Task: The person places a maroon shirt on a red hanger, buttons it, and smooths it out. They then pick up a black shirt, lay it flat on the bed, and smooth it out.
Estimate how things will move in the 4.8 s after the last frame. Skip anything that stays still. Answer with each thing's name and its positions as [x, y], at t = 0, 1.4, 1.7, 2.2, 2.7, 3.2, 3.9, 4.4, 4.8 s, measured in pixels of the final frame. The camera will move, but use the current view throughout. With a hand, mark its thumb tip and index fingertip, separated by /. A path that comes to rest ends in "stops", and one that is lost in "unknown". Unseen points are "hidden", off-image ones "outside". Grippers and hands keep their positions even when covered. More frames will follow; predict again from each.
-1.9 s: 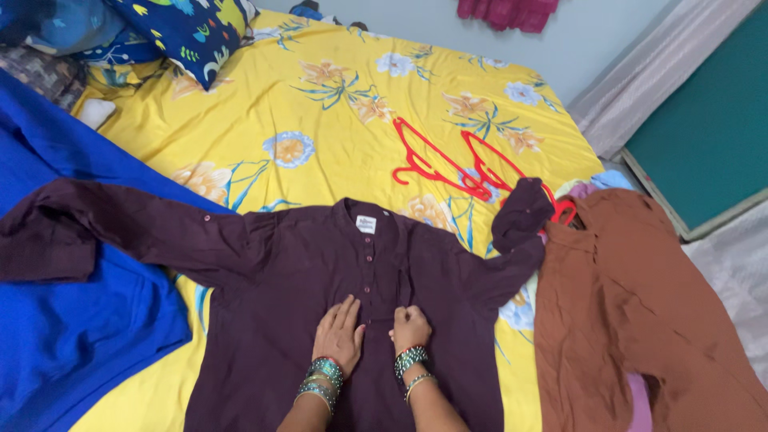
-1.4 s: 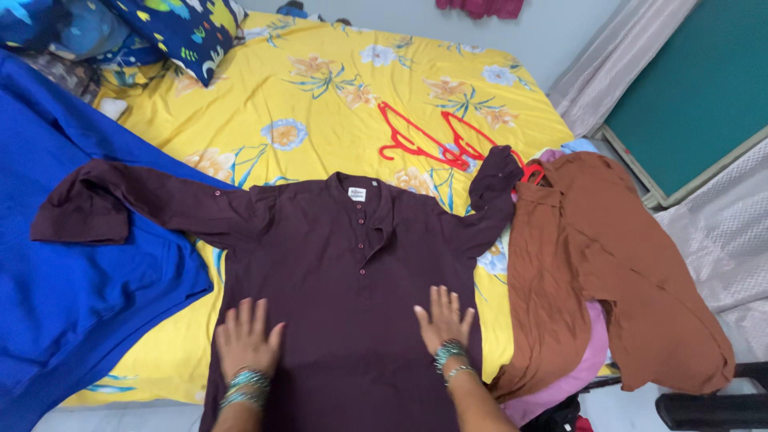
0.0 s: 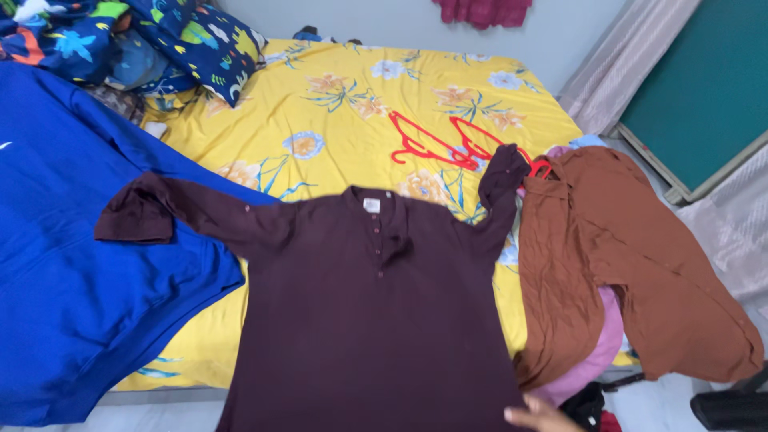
maroon shirt: [379, 278] [373, 270] [371, 267] [367, 261] [364, 265] [363, 271] [366, 286] stops
red plastic hanger: [426, 144] [426, 144] [426, 144] [426, 144] [430, 149] [434, 155] [388, 227] [383, 222] [425, 217]
left hand: [244, 398]/[252, 389] [380, 253]/[375, 241] [363, 249]/[356, 240] [358, 251]/[354, 240] [357, 250]/[353, 240] [356, 249]/[354, 239] [343, 239]/[342, 238] [339, 241]/[338, 239] [337, 234]/[335, 234]
right hand: [511, 391]/[501, 383] [402, 246]/[407, 227] [397, 222]/[403, 204] [428, 190]/[443, 174] [457, 186]/[471, 174] [450, 204]/[461, 203] [430, 218]/[442, 203] [436, 206]/[443, 200] [484, 238]/[491, 231]

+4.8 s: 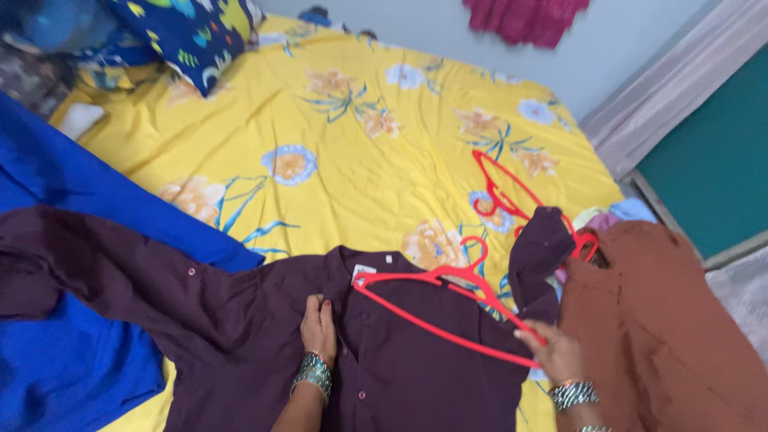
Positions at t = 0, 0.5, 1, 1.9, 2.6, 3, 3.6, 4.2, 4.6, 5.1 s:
maroon shirt: [360, 382] [368, 399] [357, 388] [358, 386] [357, 387] [355, 387] [359, 378] [358, 386] stops
red plastic hanger: [450, 302] [386, 329] [361, 299] [360, 295] [353, 288] [353, 288] [364, 292] [358, 273] [361, 261] [361, 261]
left hand: [326, 300]/[323, 296] [357, 311]/[352, 304] [357, 347]/[354, 331] [353, 341]/[350, 329] [352, 339]/[349, 325] [348, 337]/[346, 319] [350, 334]/[348, 313] [350, 340]/[347, 321] [347, 338]/[345, 320] [352, 337]/[346, 310]
right hand: [519, 334]/[528, 323] [429, 344]/[435, 328] [411, 293]/[400, 305] [365, 308]/[370, 300] [425, 319]/[438, 324] [393, 308]/[395, 288] [412, 305]/[411, 292] [381, 261]/[381, 260] [378, 287]/[380, 260] [379, 330]/[398, 303]

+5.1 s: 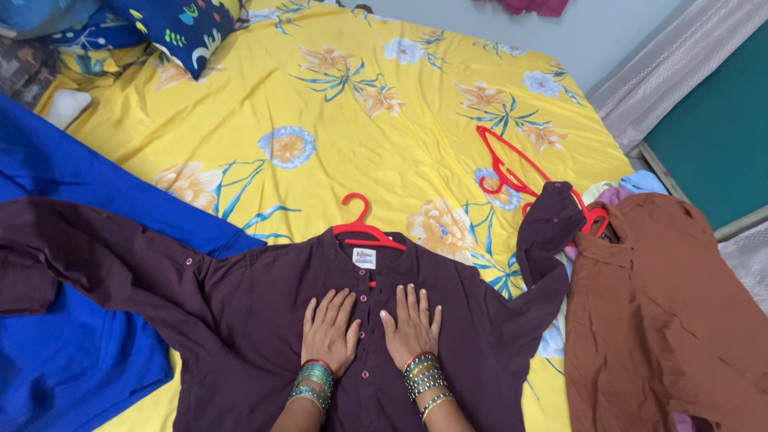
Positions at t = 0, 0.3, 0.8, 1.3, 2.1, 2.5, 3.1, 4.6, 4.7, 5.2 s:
red plastic hanger: [365, 246] [365, 246] [365, 246] [365, 246] [371, 241] [371, 234] [380, 229] stops
left hand: [357, 322]/[350, 295] [363, 326]/[355, 296] [362, 326]/[351, 294] [362, 327]/[352, 296] [362, 327]/[353, 300] [361, 327]/[354, 301] [363, 315]/[360, 297] [364, 281]/[359, 282] stops
right hand: [384, 314]/[402, 287] [383, 309]/[393, 288] [369, 298]/[386, 280] [374, 253]/[375, 248] [389, 247]/[389, 233] [387, 240]/[395, 226] [380, 331]/[386, 308] [378, 284]/[380, 275] [376, 283]/[379, 277] [377, 284]/[383, 280]

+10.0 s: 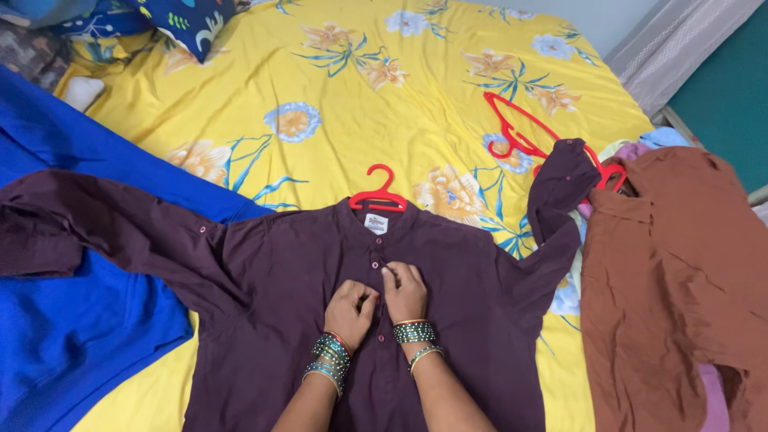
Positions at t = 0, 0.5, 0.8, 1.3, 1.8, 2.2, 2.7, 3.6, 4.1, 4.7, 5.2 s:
maroon shirt: [380, 338] [381, 342] [381, 344] [380, 345] [380, 345] [381, 345] [381, 346] [383, 349] [381, 350] [380, 361] [380, 361]
left hand: [373, 294]/[371, 291] [371, 271]/[370, 268] [368, 271]/[365, 269] [371, 273]/[367, 269] [371, 275]/[368, 272] [369, 275]/[367, 272] [368, 276]/[366, 274] [368, 280]/[364, 281] [369, 281]/[361, 278] [367, 359]/[360, 327] [391, 430]/[380, 373]
right hand: [384, 268]/[388, 263] [383, 269]/[386, 265] [397, 267]/[400, 264] [387, 275]/[393, 271] [379, 278]/[385, 275] [379, 278]/[382, 273] [387, 279]/[380, 275] [379, 281]/[381, 278] [384, 278]/[382, 275] [374, 369]/[382, 330] outside/[422, 400]

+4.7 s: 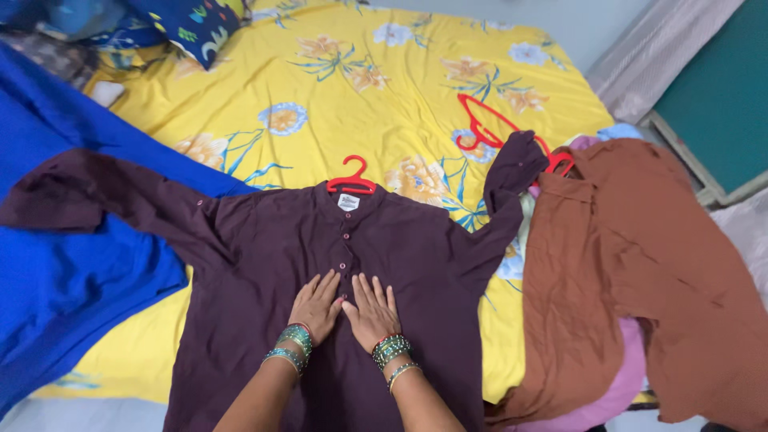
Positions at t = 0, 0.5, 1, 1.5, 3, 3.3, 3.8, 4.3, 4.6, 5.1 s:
maroon shirt: [343, 298] [343, 298] [343, 298] [343, 298] [356, 292] [356, 292] stops
left hand: [342, 301]/[339, 275] [354, 350]/[350, 304] [358, 368]/[355, 314] [355, 362]/[352, 305] [354, 299]/[359, 291] [357, 278]/[355, 263] [356, 272]/[354, 270] stops
right hand: [346, 304]/[357, 275] [371, 376]/[383, 326] [379, 379]/[386, 329] [373, 364]/[381, 316] [369, 273]/[376, 271] [365, 279]/[372, 277] [368, 276]/[373, 273] [366, 278]/[367, 272] [364, 278]/[367, 272] [371, 275]/[367, 270]

